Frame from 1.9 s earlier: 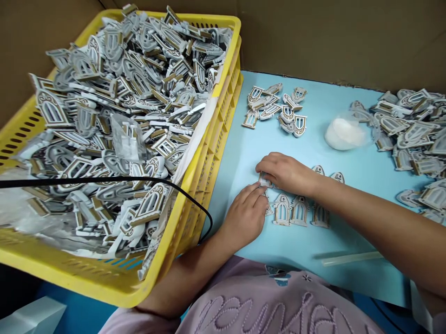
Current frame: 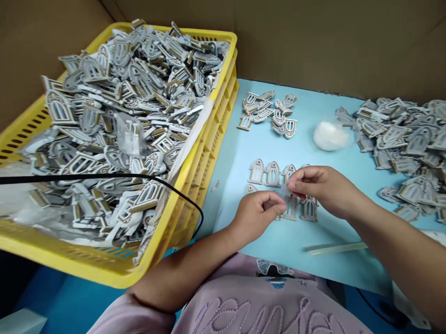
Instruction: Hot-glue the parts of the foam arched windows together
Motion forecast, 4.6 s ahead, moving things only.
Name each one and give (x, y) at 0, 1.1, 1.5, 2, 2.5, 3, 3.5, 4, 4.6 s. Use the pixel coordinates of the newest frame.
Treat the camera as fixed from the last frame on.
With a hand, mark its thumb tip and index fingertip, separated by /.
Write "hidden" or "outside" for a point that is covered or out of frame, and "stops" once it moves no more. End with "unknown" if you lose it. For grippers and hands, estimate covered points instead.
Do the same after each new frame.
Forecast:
translucent window pane: (287, 195) (273, 176) (273, 176) (276, 175) stops
translucent window pane: hidden hidden hidden (285, 178) (300, 194) (298, 178) stops
left hand: (285, 206)/(284, 207) (278, 209)/(279, 208) (277, 209)/(280, 208) (273, 188)/(279, 181) (295, 196)/(283, 174) (291, 208)/(294, 191) (289, 205)/(292, 191) stops
right hand: (285, 187)/(287, 191) (273, 174)/(274, 170) (272, 173)/(274, 170) (284, 173)/(280, 174) (297, 192)/(293, 193) (289, 172)/(290, 172) (288, 173)/(290, 172) (288, 175)/(289, 172) (331, 138)/(335, 136)

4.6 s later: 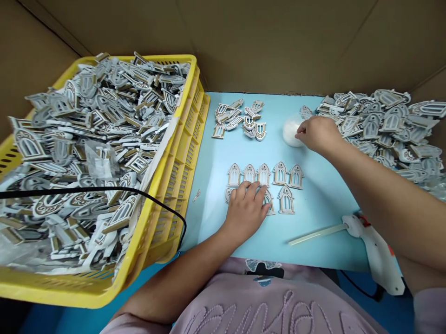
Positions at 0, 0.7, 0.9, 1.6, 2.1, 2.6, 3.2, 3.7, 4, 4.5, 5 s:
translucent window pane: (294, 135) (293, 161) (281, 171) (278, 174) stops
translucent window pane: hidden hidden hidden hidden hidden (301, 130) (304, 126) (297, 175) stops
left hand: (268, 203)/(266, 188) (281, 197)/(284, 183) (280, 198)/(282, 184) (279, 199)/(281, 185) (278, 199)/(281, 185) (275, 197)/(278, 184) (298, 202)/(298, 185) (299, 203)/(299, 187) (296, 203)/(299, 187) (296, 203)/(299, 187) (285, 233)/(289, 218)
right hand: (297, 134)/(300, 133) (292, 160)/(293, 160) (282, 166)/(283, 167) (280, 176)/(280, 172) (280, 180)/(282, 177) (301, 128)/(307, 122) (303, 126)/(308, 127) (296, 174)/(300, 173) (290, 176)/(295, 174) (292, 166)/(296, 163) (306, 129)/(310, 128)

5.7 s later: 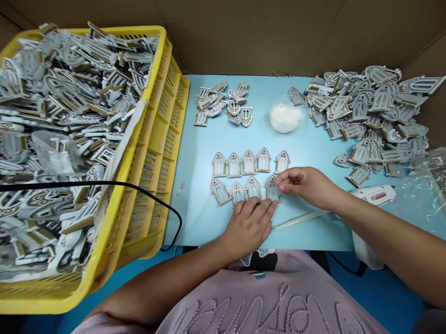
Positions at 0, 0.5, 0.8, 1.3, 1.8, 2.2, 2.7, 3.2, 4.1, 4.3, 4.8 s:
translucent window pane: hidden hidden hidden hidden (285, 115) (299, 104) (258, 200) (251, 193) stops
left hand: (270, 221)/(276, 204) (271, 222)/(274, 203) (271, 222)/(275, 203) (271, 222)/(275, 204) (273, 225)/(275, 205) (274, 226)/(276, 207) (262, 212)/(260, 205) (262, 233)/(260, 209) (258, 230)/(258, 209) (257, 230)/(257, 209) (256, 230)/(260, 212)
right hand: (277, 187)/(274, 185) (270, 188)/(268, 189) (270, 190)/(269, 190) (270, 190)/(273, 186) (282, 113)/(289, 110) (300, 102)/(303, 98) (264, 191)/(255, 180) (259, 191)/(248, 182) (254, 190)/(250, 189) (255, 190)/(249, 185) (288, 122)/(288, 117)

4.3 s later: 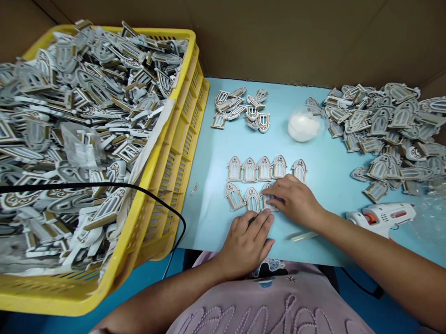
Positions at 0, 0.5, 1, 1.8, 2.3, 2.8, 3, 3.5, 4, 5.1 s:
translucent window pane: hidden hidden (309, 124) (254, 200) (253, 201) (251, 202) (251, 200) stops
translucent window pane: hidden hidden hidden hidden hidden hidden hidden (301, 124) (302, 127) (232, 199)
left hand: (272, 239)/(273, 218) (271, 239)/(275, 221) (269, 239)/(275, 226) (256, 237)/(255, 216) (256, 237)/(255, 216) (256, 236)/(255, 216) (255, 236)/(255, 216) (254, 235)/(256, 216) (250, 235)/(254, 218) (243, 231)/(238, 209)
right hand: (269, 197)/(264, 191) (309, 131)/(308, 126) (311, 117)/(317, 120) (253, 200)/(253, 199) (251, 200)/(255, 200) (256, 206)/(249, 201) (256, 207)/(247, 202) (303, 120)/(308, 116) (305, 122)/(308, 126) (229, 197)/(230, 196)

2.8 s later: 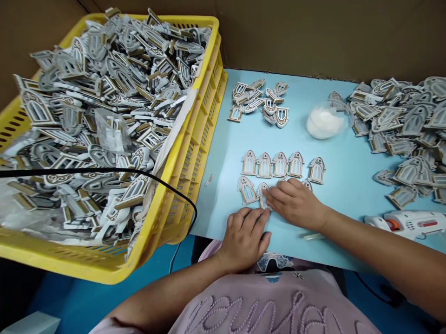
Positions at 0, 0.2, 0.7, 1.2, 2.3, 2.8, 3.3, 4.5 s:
translucent window pane: hidden hidden (322, 120) (325, 124) (248, 191) stops
left hand: (269, 231)/(269, 211) (268, 231)/(269, 212) (267, 229)/(270, 211) (263, 229)/(268, 212) (255, 224)/(252, 203) (252, 224)/(252, 203) (252, 223)/(252, 203) (442, 221)/(442, 208)
right hand: (270, 201)/(263, 196) (271, 202)/(262, 196) (326, 116)/(332, 111) (330, 117)/(333, 122) (243, 190)/(244, 189) (247, 189)/(244, 187) (252, 189)/(249, 186) unknown

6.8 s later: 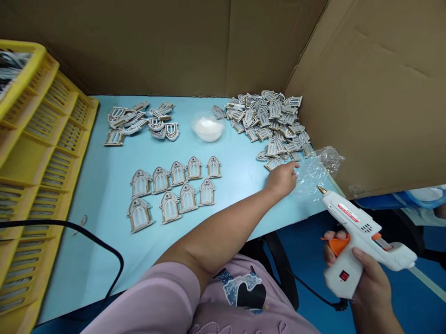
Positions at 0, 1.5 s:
white hot glue gun: (359, 234) (328, 223)
right hand: (352, 245)/(339, 238) (317, 232)/(314, 226)

